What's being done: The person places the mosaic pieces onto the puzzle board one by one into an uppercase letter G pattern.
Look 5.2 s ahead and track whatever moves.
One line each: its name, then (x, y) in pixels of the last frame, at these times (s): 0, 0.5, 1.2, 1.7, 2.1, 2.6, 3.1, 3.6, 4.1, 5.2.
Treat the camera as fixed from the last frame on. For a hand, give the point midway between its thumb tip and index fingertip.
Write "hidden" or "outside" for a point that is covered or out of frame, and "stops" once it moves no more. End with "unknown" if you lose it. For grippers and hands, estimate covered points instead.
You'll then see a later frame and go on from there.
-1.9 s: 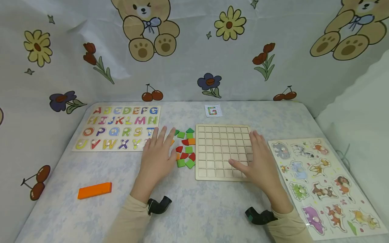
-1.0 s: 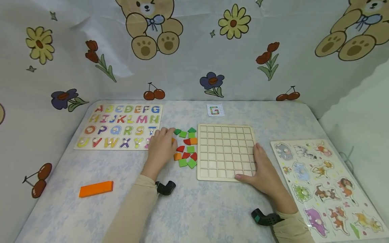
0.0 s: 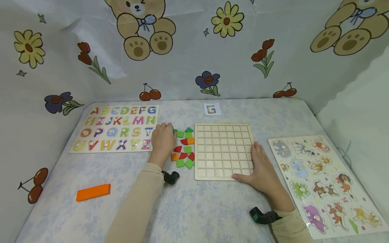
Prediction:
dark green quarter-circle tile: (175, 131) (199, 134) (230, 137) stops
orange square tile: (169, 142) (169, 142) (169, 142) (169, 142) (169, 142) (169, 142) (169, 142) (169, 142) (171, 141) (176, 137)
left hand: (176, 132) (202, 134) (235, 138) (235, 135) (235, 135) (235, 135) (235, 134) (218, 130) (170, 139) (179, 138)

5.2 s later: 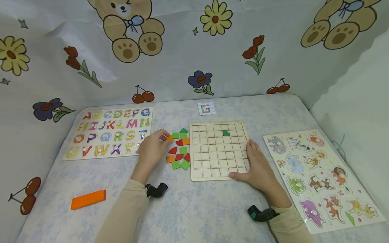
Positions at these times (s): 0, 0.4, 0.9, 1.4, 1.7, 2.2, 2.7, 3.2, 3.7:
orange square tile: (170, 138) (200, 132) (216, 132) stops
left hand: (173, 140) (203, 132) (219, 131) (221, 133) (222, 134) (217, 136) (179, 132) (177, 136) (176, 137)

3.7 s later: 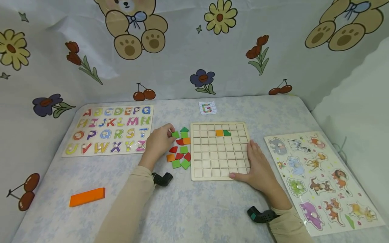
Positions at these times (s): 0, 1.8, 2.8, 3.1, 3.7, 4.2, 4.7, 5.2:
light green square tile: (175, 134) (212, 134) stops
dark green quarter-circle tile: (184, 130) (184, 130) (184, 128) (185, 127) (177, 125) (176, 125) (178, 126) (203, 132)
left hand: (177, 136) (214, 134) (188, 130) (188, 129) (179, 125) (179, 126) (182, 126) (207, 133)

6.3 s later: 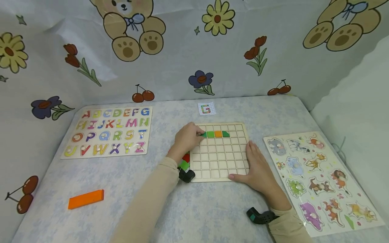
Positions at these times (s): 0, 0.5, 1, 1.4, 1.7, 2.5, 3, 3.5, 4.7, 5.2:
light green square tile: (181, 135) (181, 135) (181, 135) (181, 135) (181, 135) (203, 139) stops
left hand: (207, 136) (187, 134) (182, 137) (185, 136) (185, 136) (205, 139) (207, 142) (203, 140) (170, 161) (174, 155)

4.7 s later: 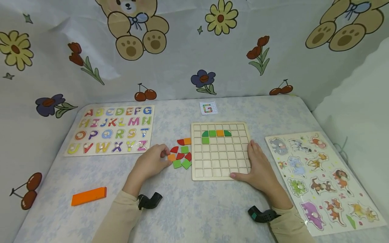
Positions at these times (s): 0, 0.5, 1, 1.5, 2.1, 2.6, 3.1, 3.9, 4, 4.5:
orange square tile: (171, 157) (174, 152) (200, 149) (207, 146) stops
light green square tile: (177, 164) (177, 164) (177, 164) (177, 164) (177, 164) (177, 164) (177, 163) (184, 160) (191, 159) (206, 155)
left hand: (172, 160) (176, 153) (203, 149) (209, 147) (209, 148) (187, 150) (179, 167) (187, 162) (193, 160) (208, 156)

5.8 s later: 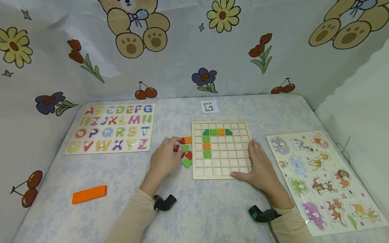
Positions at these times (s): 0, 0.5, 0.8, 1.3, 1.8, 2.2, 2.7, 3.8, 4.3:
red quarter-circle tile: (182, 141) (181, 140) (181, 140) (182, 140) (200, 156) (207, 161) stops
left hand: (185, 146) (185, 141) (185, 143) (186, 142) (204, 159) (212, 164) stops

